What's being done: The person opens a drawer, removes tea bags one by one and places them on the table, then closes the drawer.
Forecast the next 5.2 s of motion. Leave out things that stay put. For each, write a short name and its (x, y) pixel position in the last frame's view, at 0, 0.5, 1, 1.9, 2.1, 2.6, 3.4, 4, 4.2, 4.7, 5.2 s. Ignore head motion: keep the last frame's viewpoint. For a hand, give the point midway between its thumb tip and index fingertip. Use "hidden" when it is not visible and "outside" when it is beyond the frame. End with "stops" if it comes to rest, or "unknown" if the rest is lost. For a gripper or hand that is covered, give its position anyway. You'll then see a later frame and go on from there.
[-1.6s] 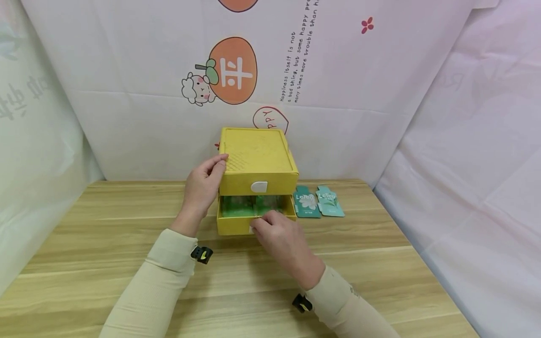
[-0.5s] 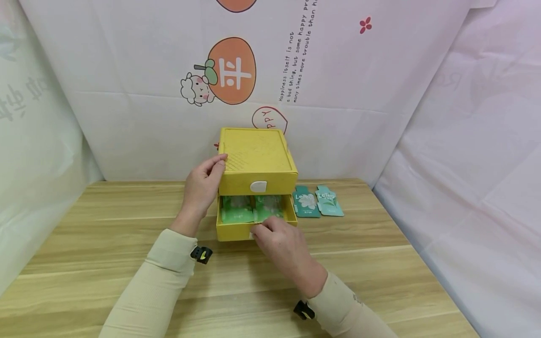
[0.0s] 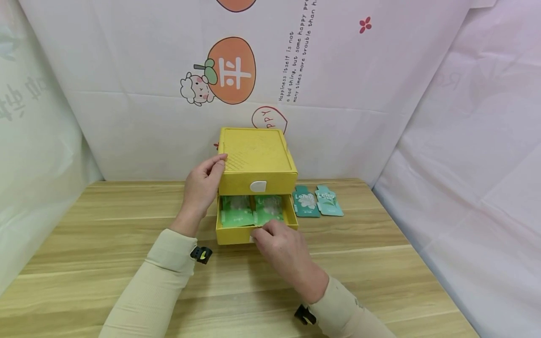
yellow plastic drawer with white handle: (257, 220) (257, 222) (257, 225) (257, 229) stops
light green tea bag: (269, 209) (269, 209) (269, 209) (269, 209) (269, 209) (269, 209) (269, 209) (269, 209) (269, 209) (269, 209) (263, 225)
right hand: (259, 237) (259, 242) (259, 247) (262, 255) (262, 256) (263, 262) (259, 264) (267, 240) (270, 226) (277, 223) (274, 231)

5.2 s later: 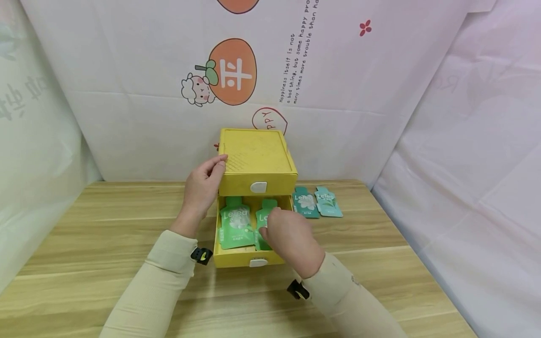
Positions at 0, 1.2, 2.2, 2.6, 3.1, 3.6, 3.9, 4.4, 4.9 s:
light green tea bag: (267, 225) (263, 225) (262, 225) (264, 224) (268, 224) (270, 223) (272, 222) (279, 224) (292, 222)
right hand: (274, 232) (272, 237) (273, 229) (274, 227) (276, 220) (277, 216) (280, 215) (286, 219) (302, 220)

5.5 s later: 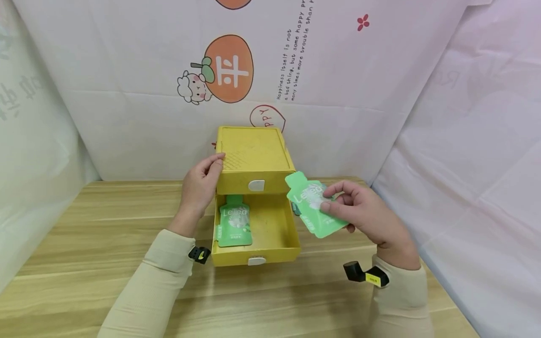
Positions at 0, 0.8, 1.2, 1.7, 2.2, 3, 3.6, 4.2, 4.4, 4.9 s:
light green tea bag: (316, 205) (339, 171) (342, 173) (346, 179) (351, 190) (351, 197) stops
right hand: (329, 203) (353, 177) (360, 179) (364, 188) (365, 198) (367, 205) (370, 208) stops

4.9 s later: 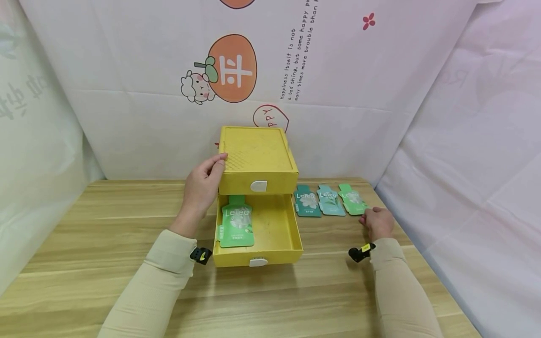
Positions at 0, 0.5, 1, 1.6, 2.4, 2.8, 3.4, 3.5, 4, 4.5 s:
right hand: (377, 212) (378, 212) (379, 206) (367, 186) (338, 176) (318, 187) (274, 211) (270, 214) (262, 228) (257, 237)

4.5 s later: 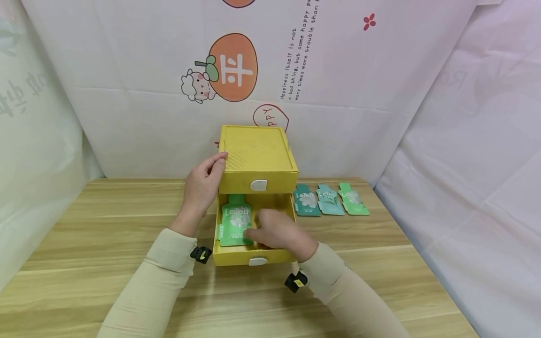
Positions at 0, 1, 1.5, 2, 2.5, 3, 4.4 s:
light green tea bag: (236, 222) (235, 222) (234, 219) (236, 220) (236, 219) (242, 218) (282, 225)
right hand: (257, 236) (253, 234) (248, 233) (250, 230) (251, 215) (258, 214) (302, 223)

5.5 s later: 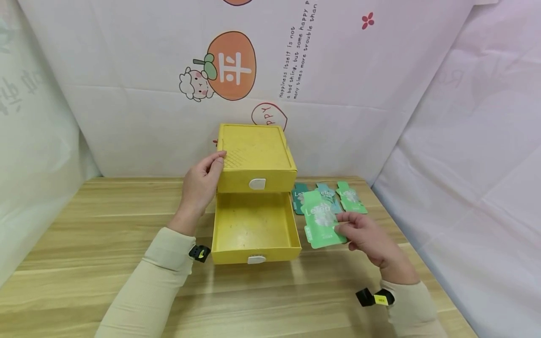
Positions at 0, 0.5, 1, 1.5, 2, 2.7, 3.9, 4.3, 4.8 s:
light green tea bag: (323, 219) (318, 231) (315, 237) stops
right hand: (339, 224) (332, 234) (330, 240) (331, 244) (333, 245) (333, 244) (330, 238) (327, 229) (314, 225)

